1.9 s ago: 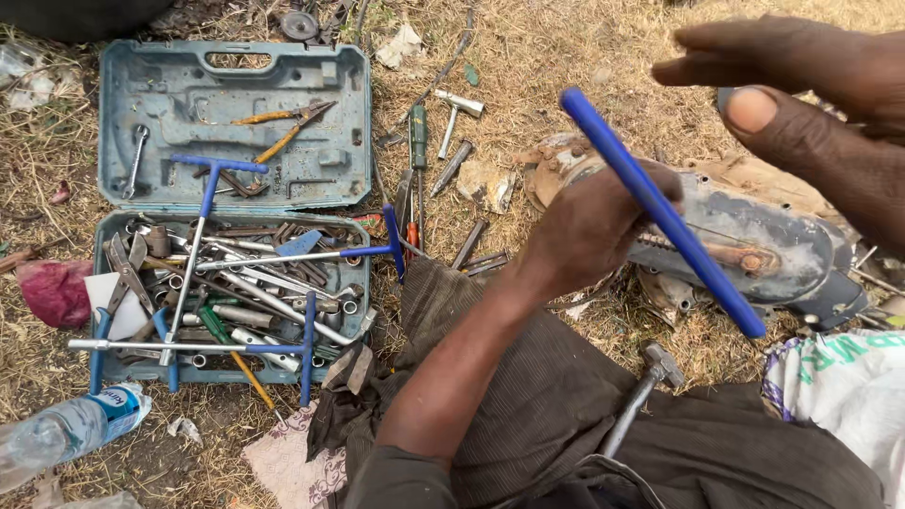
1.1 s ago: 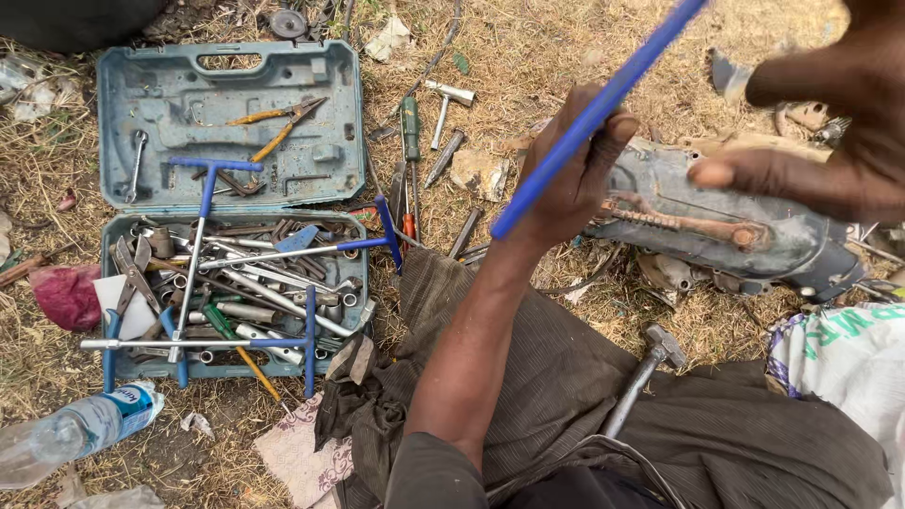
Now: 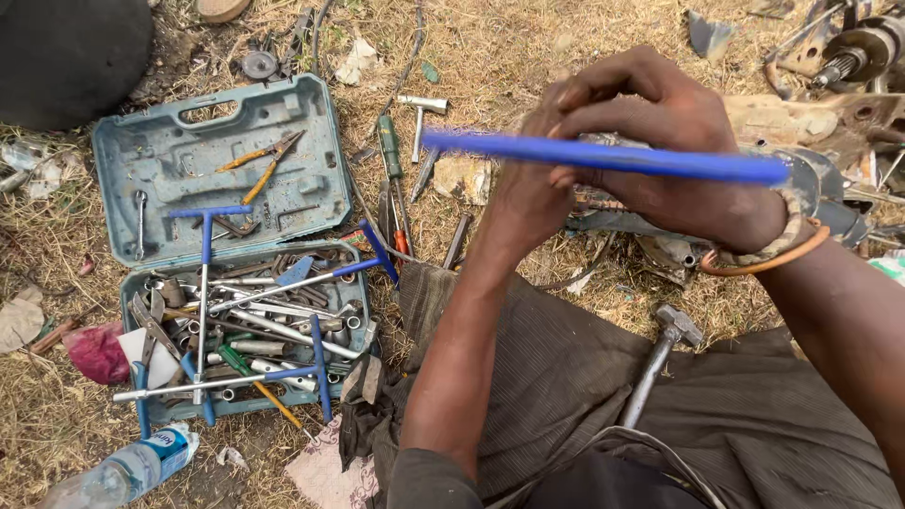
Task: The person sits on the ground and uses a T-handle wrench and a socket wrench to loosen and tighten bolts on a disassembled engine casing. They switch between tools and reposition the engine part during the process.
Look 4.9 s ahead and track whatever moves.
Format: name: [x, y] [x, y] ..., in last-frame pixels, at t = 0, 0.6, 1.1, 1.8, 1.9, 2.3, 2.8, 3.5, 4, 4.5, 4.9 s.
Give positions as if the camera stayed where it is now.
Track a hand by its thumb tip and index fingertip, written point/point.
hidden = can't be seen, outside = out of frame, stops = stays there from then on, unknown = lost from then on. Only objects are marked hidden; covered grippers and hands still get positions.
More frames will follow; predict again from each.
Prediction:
blue T-handle wrench: [605, 157] [619, 117] [606, 107] [661, 265] [624, 307] [693, 292] [701, 299] [701, 299] [701, 299] [711, 308] [700, 382]
grey engine casing with rusty kick lever: [707, 205] [707, 205] [707, 205] [707, 205] [707, 205] [707, 205] [707, 205] [626, 182] [619, 191] [603, 158] [603, 158]
left hand: [579, 133]/[572, 106] [582, 132]/[564, 106] [581, 124]/[578, 111] [560, 118]/[547, 127] [557, 123]/[545, 134] [554, 119]/[535, 131] [712, 306]/[697, 272] [681, 225]/[665, 185] [681, 230]/[696, 166] [629, 344]/[608, 325] [636, 359]/[617, 346]
right hand: [564, 175]/[555, 124] [576, 156]/[551, 115] [592, 153]/[560, 93] [643, 271]/[634, 240] [605, 310]/[630, 282] [609, 336]/[637, 310] [705, 350]/[680, 354] [831, 350]/[840, 341] [638, 322]/[642, 291] [645, 320]/[641, 302] [624, 384]/[625, 356]

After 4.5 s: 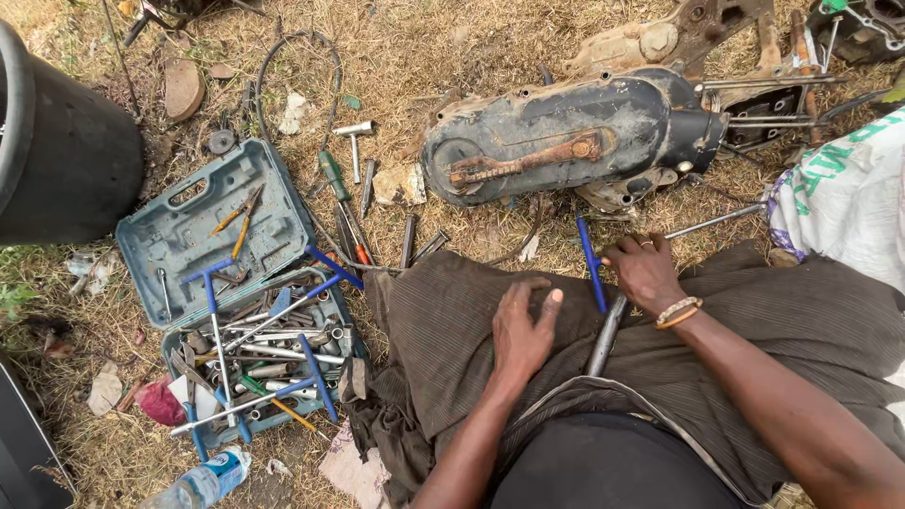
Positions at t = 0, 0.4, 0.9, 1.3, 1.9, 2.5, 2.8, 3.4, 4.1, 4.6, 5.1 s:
blue T-handle wrench: [665, 238] [605, 313] [341, 351] [379, 292] stops
L-shaped steel socket wrench: hidden hidden hidden hidden hidden hidden hidden hidden hidden [317, 379] [733, 254]
steel socket: hidden hidden hidden hidden hidden hidden hidden hidden hidden [294, 436] [591, 191]
blue T-handle wrench: [257, 402] [257, 402] [257, 402] [257, 402] [286, 384] [297, 341] [297, 341] [286, 317] [259, 328] stops
left hand: [560, 293]/[545, 280] [550, 306]/[539, 298] [291, 418]/[295, 409] [383, 348]/[380, 348] [347, 366]/[336, 365] [269, 379]/[265, 382] [272, 401]/[254, 403] [321, 326]/[311, 325] [351, 336]/[342, 345] [318, 438]/[323, 419] [588, 197]/[585, 188]
right hand: [609, 266]/[602, 250] [563, 332]/[558, 306] [532, 310]/[523, 292] [547, 305]/[539, 292] [532, 315]/[526, 302] [535, 313]/[527, 302] [532, 318]/[523, 305] [528, 309]/[526, 300] [539, 338]/[532, 324] [532, 310]/[510, 306] [746, 252]/[748, 245]

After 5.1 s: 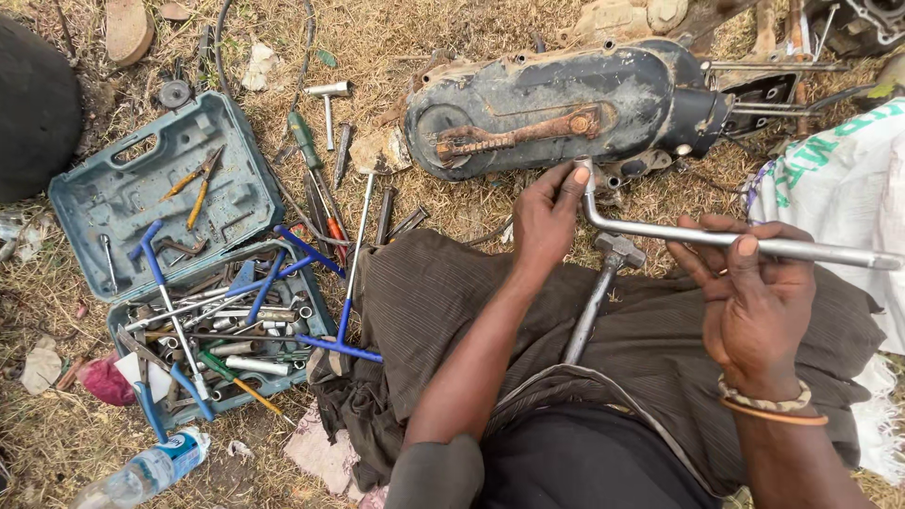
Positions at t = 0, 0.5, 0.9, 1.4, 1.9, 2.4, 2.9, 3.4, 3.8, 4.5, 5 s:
L-shaped steel socket wrench: [728, 242] [733, 230] [728, 207] [692, 294] [605, 299] [645, 296] [623, 300] [647, 314] [671, 297] [766, 320] [721, 274]
steel socket: [584, 170] [598, 158] [593, 149] [595, 250] hidden hidden hidden hidden hidden hidden hidden
short chrome socket: hidden hidden hidden hidden hidden hidden hidden [266, 323] [481, 219] [595, 153] [590, 147]
left hand: [581, 176]/[577, 166] [588, 161]/[583, 156] [596, 159]/[582, 153] [587, 230]/[608, 242] [328, 206]/[338, 203] [280, 326]/[272, 326] [314, 317]/[289, 325] [271, 317]/[268, 316] [468, 233]/[469, 221] [607, 170]/[584, 155] [604, 157]/[578, 146]
right hand: [744, 240]/[746, 233] [747, 231]/[755, 225] [747, 206]/[749, 208] [770, 256]/[703, 280] [646, 256]/[635, 271] [650, 252]/[649, 266] [632, 266]/[618, 272] [658, 268]/[652, 283] [648, 279]/[628, 318] [740, 296]/[711, 329] [717, 255]/[680, 286]

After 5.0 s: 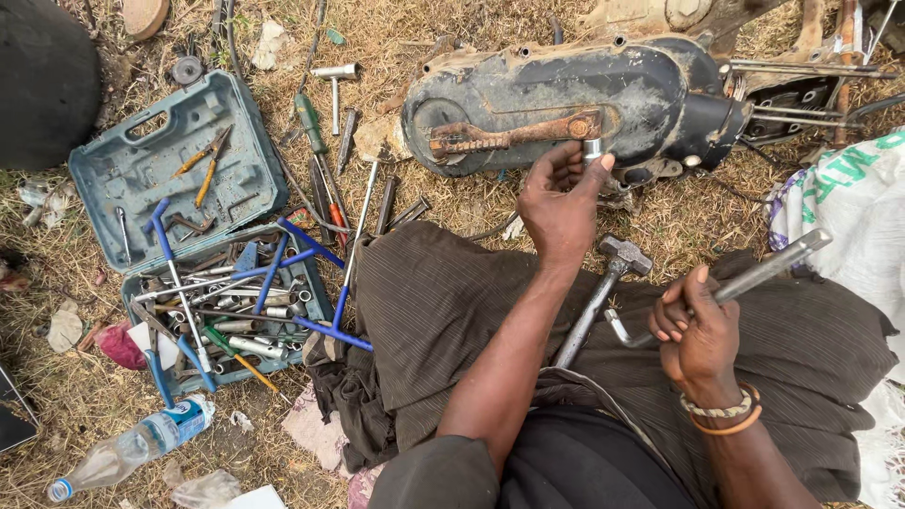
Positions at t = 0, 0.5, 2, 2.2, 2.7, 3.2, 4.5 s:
L-shaped steel socket wrench: [721, 294] [756, 227] [653, 280] [666, 273] [644, 297] [740, 210] [754, 249]
left hand: [606, 161]/[581, 147] [575, 168]/[571, 155] [595, 188]/[609, 182] [609, 202]/[632, 201] [598, 189]/[618, 180] [611, 175]/[606, 174] [585, 171]/[616, 188]
right hand: [719, 274]/[677, 303] [829, 218]/[716, 224] [721, 355]/[670, 341] [719, 365]/[675, 344] [702, 403]/[651, 367] outside/[873, 189] outside/[875, 271]

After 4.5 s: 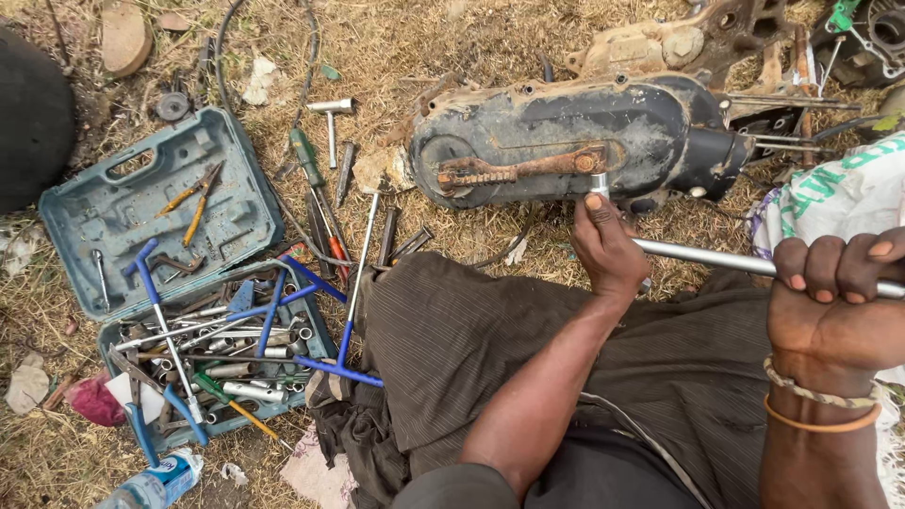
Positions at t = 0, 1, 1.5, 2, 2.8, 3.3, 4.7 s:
L-shaped steel socket wrench: [756, 266] [767, 233] [785, 241] [799, 234] [747, 309] [604, 305] [528, 303]
short chrome socket: [600, 185] hidden hidden hidden hidden hidden [611, 202]
left hand: [592, 198]/[619, 213] [680, 222]/[675, 183] [678, 230]/[707, 178] [681, 226]/[714, 162] [685, 299]/[698, 196] [634, 315]/[665, 216] [598, 260]/[603, 218]
right hand: outside/[868, 281] outside/[867, 242] outside outside [848, 406]/[854, 395] [554, 425]/[562, 379] [440, 357]/[462, 342]

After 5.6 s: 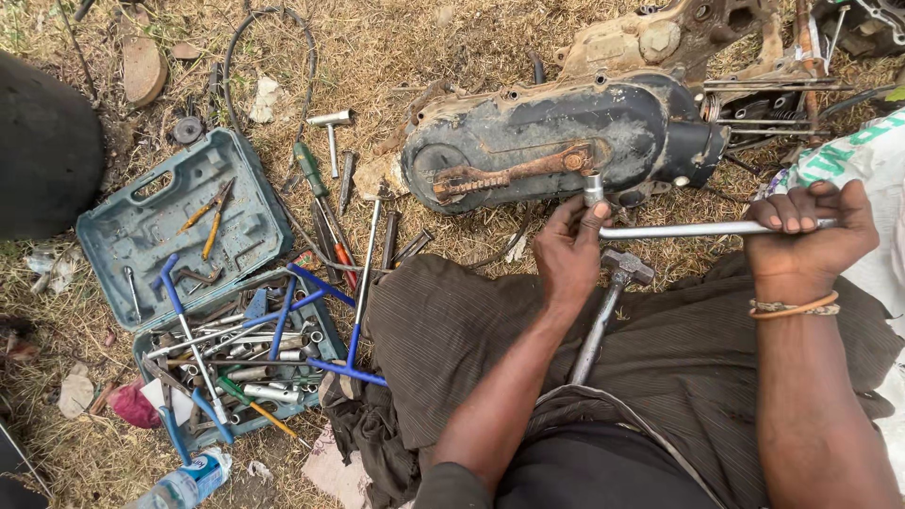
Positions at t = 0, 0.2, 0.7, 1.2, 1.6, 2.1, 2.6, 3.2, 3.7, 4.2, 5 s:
L-shaped steel socket wrench: [707, 229] [681, 227] [725, 226] [543, 298] [549, 309] [735, 237] [597, 294] [566, 307] [732, 246] [738, 249] [701, 273]
left hand: [601, 209]/[593, 198] [599, 212]/[588, 202] [597, 203]/[589, 200] [587, 205]/[607, 211] [586, 227]/[603, 223] [601, 207]/[600, 199] [593, 207]/[611, 206] [599, 218]/[606, 202] [605, 216]/[602, 201] [604, 210]/[606, 201] [595, 215]/[603, 207]
right hand: [862, 185]/[826, 206] [804, 179]/[783, 189] [894, 201]/[859, 216] [453, 374]/[483, 353] [469, 397]/[492, 375] outside/[857, 237] [571, 409]/[563, 357] [491, 402]/[525, 387] outside/[847, 244] outside/[838, 258] [883, 304]/[767, 301]

